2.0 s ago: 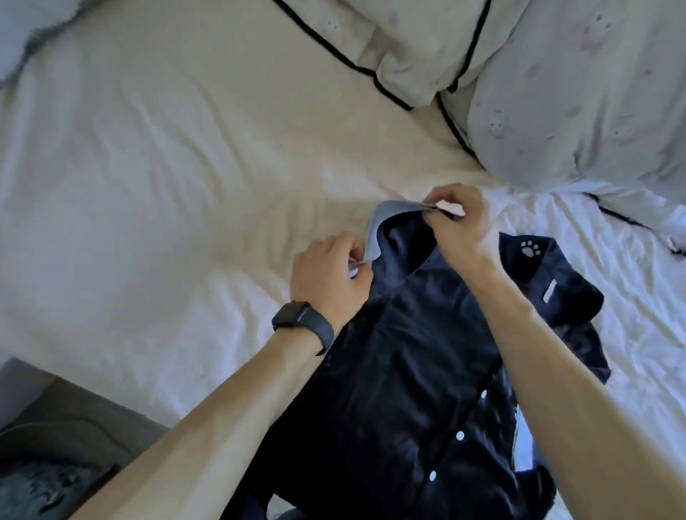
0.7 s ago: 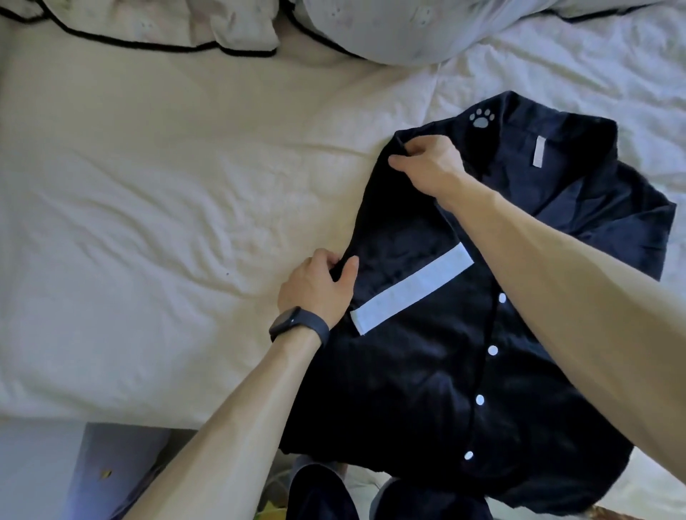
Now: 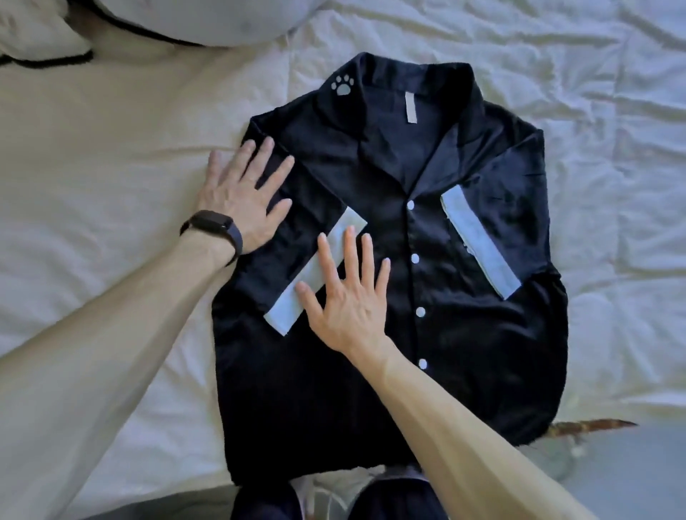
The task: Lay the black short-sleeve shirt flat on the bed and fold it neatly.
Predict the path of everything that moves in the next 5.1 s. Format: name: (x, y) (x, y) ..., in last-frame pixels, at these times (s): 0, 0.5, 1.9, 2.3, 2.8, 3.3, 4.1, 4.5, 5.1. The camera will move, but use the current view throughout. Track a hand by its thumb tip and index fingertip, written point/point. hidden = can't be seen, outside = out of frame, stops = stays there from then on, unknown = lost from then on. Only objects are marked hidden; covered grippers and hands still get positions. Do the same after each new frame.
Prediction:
black short-sleeve shirt: (394, 273) (396, 277) (430, 333) (412, 268) (395, 239) stops
left hand: (284, 196)/(284, 156) (286, 423)/(237, 396) outside (247, 355)/(247, 338) (309, 288)/(302, 234) (328, 278)/(341, 275) (345, 273)/(348, 249) (369, 287)/(362, 261) (385, 265)/(382, 258)
right hand: (304, 283)/(328, 237) (480, 406)/(529, 388) (603, 498)/(611, 506) (595, 351)/(592, 350) (532, 284)/(559, 264) (509, 297)/(509, 289) (519, 293)/(518, 273) (501, 301)/(501, 275) (463, 288)/(461, 276)

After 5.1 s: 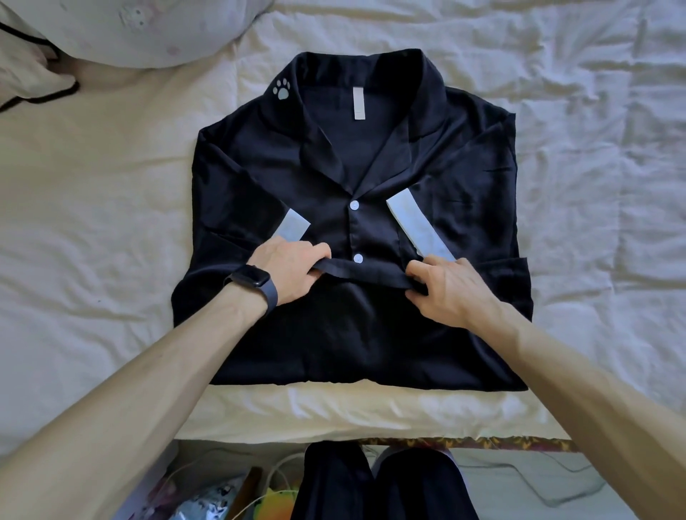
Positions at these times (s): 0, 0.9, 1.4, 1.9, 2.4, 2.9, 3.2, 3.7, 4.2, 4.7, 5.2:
black short-sleeve shirt: (356, 231) (359, 199) (360, 200) (372, 201) (375, 204) (367, 193) (367, 190) (366, 177) (352, 177) (351, 178) (371, 275)
left hand: (322, 264)/(322, 257) (224, 129)/(202, 119) (200, 124)/(192, 134) (270, 168)/(239, 134) (260, 130)/(253, 133) (163, 94)/(159, 102) (172, 94)/(167, 103) (223, 116)/(184, 92) (261, 241)/(235, 209) (246, 273)/(244, 283) (259, 374)/(266, 391)
right hand: (406, 289)/(410, 276) (463, 145)/(503, 99) (497, 109)/(512, 122) (492, 127)/(506, 138) (496, 117)/(507, 134) (530, 95)/(532, 100) (529, 75)/(533, 83) (494, 90)/(528, 79) (456, 239)/(485, 218) (468, 263)/(472, 267) (507, 365)/(514, 362)

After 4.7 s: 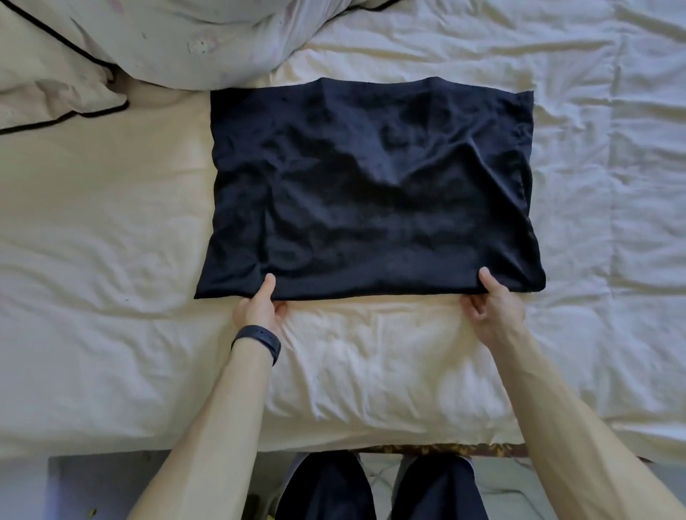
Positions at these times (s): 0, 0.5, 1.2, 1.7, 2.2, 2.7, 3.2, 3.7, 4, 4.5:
black short-sleeve shirt: (372, 190) (391, 277) (403, 355) (393, 336) (392, 337) (394, 337) (398, 335) (392, 333) (390, 332) (386, 331)
left hand: (272, 275)/(269, 284) (282, 372)/(288, 390) (324, 372)/(283, 351) (354, 226)/(347, 232) (365, 231)/(348, 224) (359, 234)/(345, 242) (358, 225)/(345, 235) (386, 303)/(380, 263) (334, 260)/(324, 227) (521, 422)/(516, 369)
right hand: (480, 268)/(482, 273) (520, 363)/(526, 361) (520, 394)/(549, 382) (436, 230)/(435, 229) (445, 240)/(451, 227) (448, 241)/(464, 255) (453, 222)/(462, 239) (408, 308)/(416, 274) (451, 274)/(466, 239) (533, 292)/(558, 267)

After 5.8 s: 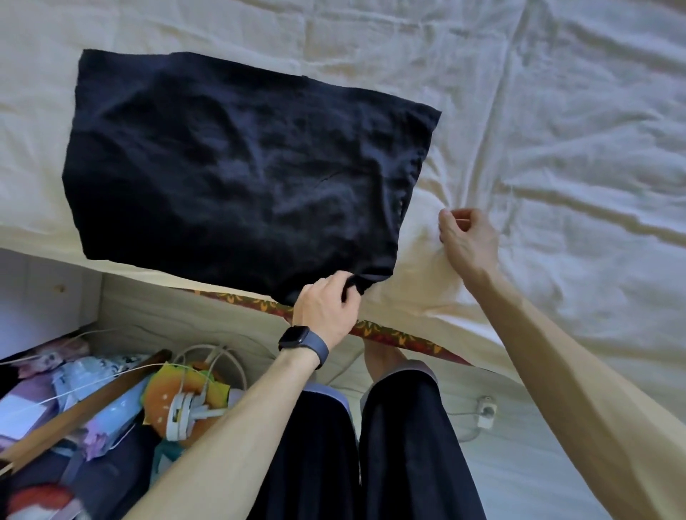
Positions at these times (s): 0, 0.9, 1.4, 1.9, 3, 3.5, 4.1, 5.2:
black short-sleeve shirt: (247, 172) (227, 165) (218, 160) (160, 167) (136, 162) (169, 173) (133, 207) (114, 205)
left hand: (352, 285)/(353, 287) (290, 244)/(303, 249) (264, 234)/(276, 238) (123, 256)/(117, 241) (99, 247)/(86, 239) (109, 248)/(113, 244) (51, 274)/(58, 285) (42, 177)/(45, 196)
right hand: (447, 207)/(448, 216) (378, 152)/(385, 171) (383, 149)/(393, 136) (214, 98)/(226, 71) (168, 171)/(178, 166) (192, 261)/(205, 258) (196, 296)/(195, 307) (192, 201)/(195, 213)

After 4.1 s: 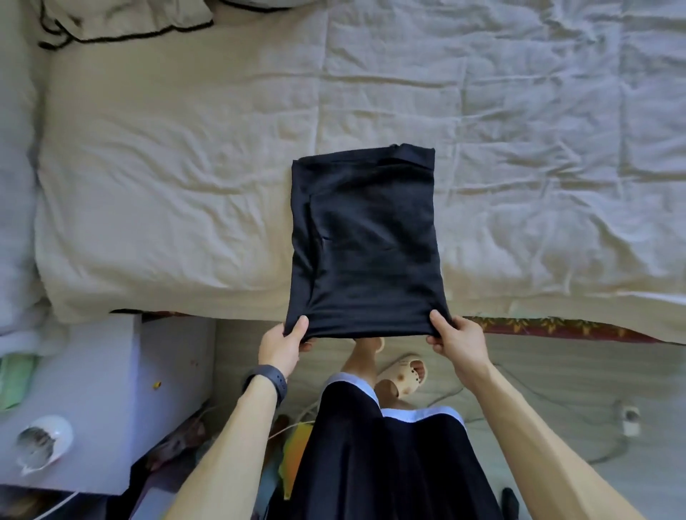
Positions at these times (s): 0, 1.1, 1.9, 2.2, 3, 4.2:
black short-sleeve shirt: (367, 244) (364, 242) (368, 225) (366, 234) (366, 235) hidden
left hand: (303, 315)/(307, 325) (301, 232)/(297, 248) (365, 226)/(359, 192) (354, 231)/(349, 200) (316, 235)/(310, 241) unknown
right hand: (432, 311)/(428, 322) (436, 225)/(435, 236) (393, 211)/(407, 191) (395, 222)/(402, 195) (419, 213)/(424, 204) unknown

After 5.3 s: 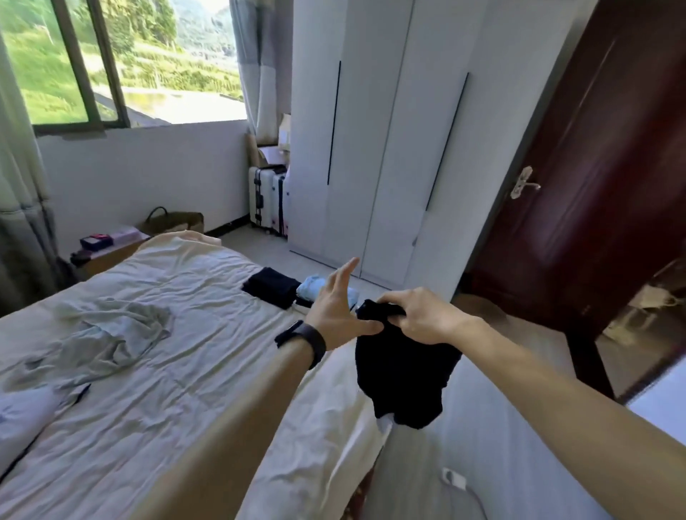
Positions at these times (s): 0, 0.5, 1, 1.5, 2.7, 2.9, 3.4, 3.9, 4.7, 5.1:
black short-sleeve shirt: (405, 365) (417, 383) (480, 293) (446, 269) (346, 369) stops
left hand: (378, 326)/(355, 260) (436, 328)/(429, 326) (429, 319)/(414, 317) (426, 293)/(430, 307) (332, 385)/(327, 392) (330, 377)/(328, 384) (330, 364)/(333, 371) (329, 378)/(330, 381) (326, 381)/(329, 385) (319, 376)/(319, 376)
right hand: (388, 315)/(372, 307) (440, 325)/(426, 314) (470, 266)/(465, 265) (455, 236)/(452, 235) (356, 346)/(352, 345) (356, 345)/(356, 344) (356, 345)/(357, 344) (358, 345)/(360, 346) (360, 343)/(361, 344) (353, 337)/(351, 337)

